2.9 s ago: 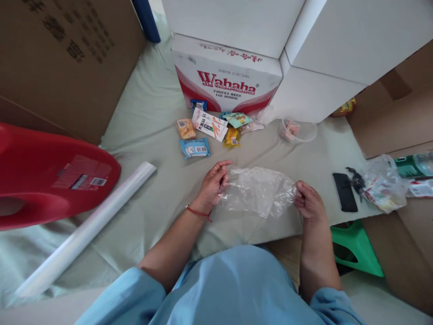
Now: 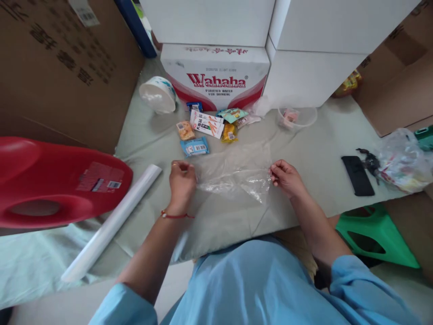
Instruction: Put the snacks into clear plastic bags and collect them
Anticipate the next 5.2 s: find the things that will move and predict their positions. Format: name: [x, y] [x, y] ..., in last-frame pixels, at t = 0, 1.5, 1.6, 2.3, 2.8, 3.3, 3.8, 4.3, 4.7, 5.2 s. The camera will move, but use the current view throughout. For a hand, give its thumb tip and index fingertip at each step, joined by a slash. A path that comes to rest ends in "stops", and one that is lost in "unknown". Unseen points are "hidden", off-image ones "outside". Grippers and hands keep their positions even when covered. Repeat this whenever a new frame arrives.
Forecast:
clear plastic sheet: [233, 174] [234, 197] [228, 200] [247, 183] [239, 179] [241, 195] stops
white paper bowl with teal print: [158, 94] [158, 94] [158, 94] [158, 94] [158, 94] [158, 94] [158, 94] [142, 89] [145, 98] [149, 110]
wad of whitish plastic bags: [156, 99] [156, 99] [156, 99] [156, 99] [156, 99] [156, 99] [156, 99] [139, 99] hidden hidden
left hand: [194, 167]/[188, 165] [198, 221]/[209, 197] [200, 227]/[209, 199] [234, 186]/[235, 177] [219, 178]/[224, 170] [230, 197]/[230, 179] [229, 202]/[230, 181] [226, 199]/[229, 183] stops
right hand: [269, 165]/[273, 169] [268, 198]/[260, 188] [254, 220]/[245, 198] [278, 191]/[271, 199] [279, 188]/[270, 183] [250, 249]/[243, 251] [184, 120]/[187, 125] [141, 87]/[151, 90] unknown

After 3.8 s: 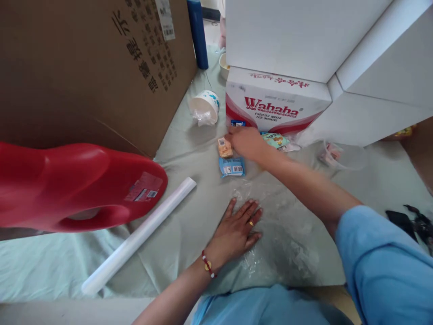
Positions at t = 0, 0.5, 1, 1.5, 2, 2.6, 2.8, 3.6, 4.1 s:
white paper bowl with teal print: [205, 107] [198, 102] [202, 113] [207, 128] [194, 118] [293, 118] [330, 118] [337, 120] [341, 189]
wad of whitish plastic bags: [202, 116] [195, 112] hidden hidden hidden hidden [298, 139] [300, 144] [300, 144]
left hand: [260, 236]/[263, 212] [257, 233]/[261, 213] [257, 232]/[260, 213] [257, 231]/[260, 213] [256, 231]/[259, 213] [255, 228]/[259, 213] stops
right hand: [233, 141]/[232, 144] [201, 102]/[205, 104] unknown

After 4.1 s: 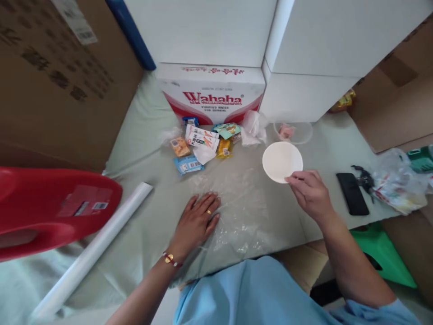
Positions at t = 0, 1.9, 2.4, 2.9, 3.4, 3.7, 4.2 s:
white paper bowl with teal print: [282, 162] [340, 118] [356, 138] [388, 69] hidden hidden hidden
small crumpled clear plastic bag: [169, 136] [169, 136] [169, 136] [169, 136] [169, 136] [169, 136] [161, 129]
right hand: [293, 183]/[288, 180] [355, 112]/[361, 105] [364, 138]/[348, 131] [394, 74]/[384, 78] [347, 117]/[349, 120] [258, 150]/[262, 155] [165, 126]/[164, 128]

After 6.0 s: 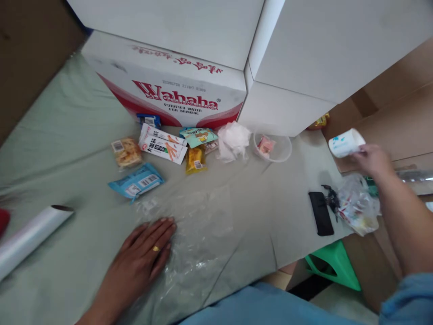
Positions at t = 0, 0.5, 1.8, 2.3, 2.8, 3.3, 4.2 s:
clear plastic sheet: [193, 239] [193, 239] [193, 239] [193, 239] [193, 239] [193, 239] [211, 215]
yellow snack packet: [196, 160] [196, 160] [196, 160] [208, 191] [210, 227] [216, 230] [217, 227]
left hand: [169, 248]/[178, 225] [169, 249]/[178, 224] [168, 243]/[177, 221] [190, 252]/[193, 228] [188, 254]/[192, 229] [176, 267]/[181, 246] [160, 229]/[160, 222]
right hand: [350, 152]/[355, 151] [342, 106]/[345, 102] [206, 163]/[210, 164] [222, 191]/[214, 187] [215, 239]/[207, 225] [233, 247]/[225, 236] [246, 204]/[241, 203]

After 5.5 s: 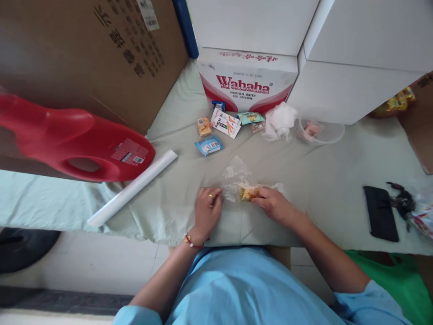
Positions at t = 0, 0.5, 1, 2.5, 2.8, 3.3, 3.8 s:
clear plastic sheet: [244, 185] [247, 190] [246, 191] [249, 186] [251, 185] [261, 186] [309, 125]
yellow snack packet: [249, 192] [248, 191] [248, 191] [249, 186] [251, 185] [261, 185] [309, 125]
left hand: [219, 194]/[224, 189] [223, 187]/[230, 190] [227, 193]/[226, 189] [223, 202]/[232, 197] [224, 194]/[227, 190] [247, 203]/[246, 191] [212, 203]/[213, 203]
right hand: [252, 200]/[252, 206] [255, 195]/[248, 188] [254, 201]/[243, 197] [240, 200]/[241, 186] [256, 189]/[250, 182] [269, 189]/[267, 179] [308, 112]/[311, 116]

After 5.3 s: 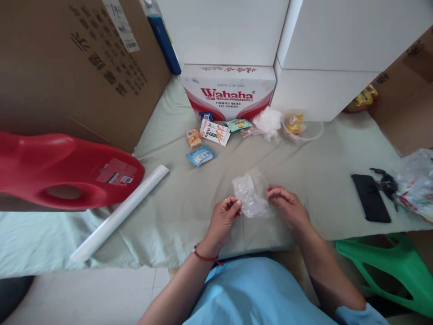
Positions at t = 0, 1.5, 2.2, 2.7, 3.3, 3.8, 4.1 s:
clear plastic sheet: [252, 195] [250, 190] [250, 199] [241, 209] [239, 208] [246, 202] [245, 202]
left hand: [244, 199]/[241, 206] [212, 202]/[212, 203] [221, 203]/[221, 206] [214, 210]/[214, 215] [211, 213]/[210, 219] [210, 219]/[208, 214] [227, 213]/[233, 213]
right hand: [272, 195]/[269, 198] [291, 192]/[293, 189] [245, 219]/[243, 201] [258, 191]/[260, 198] [253, 196]/[251, 189] [253, 205]/[249, 197] [241, 213]/[244, 195]

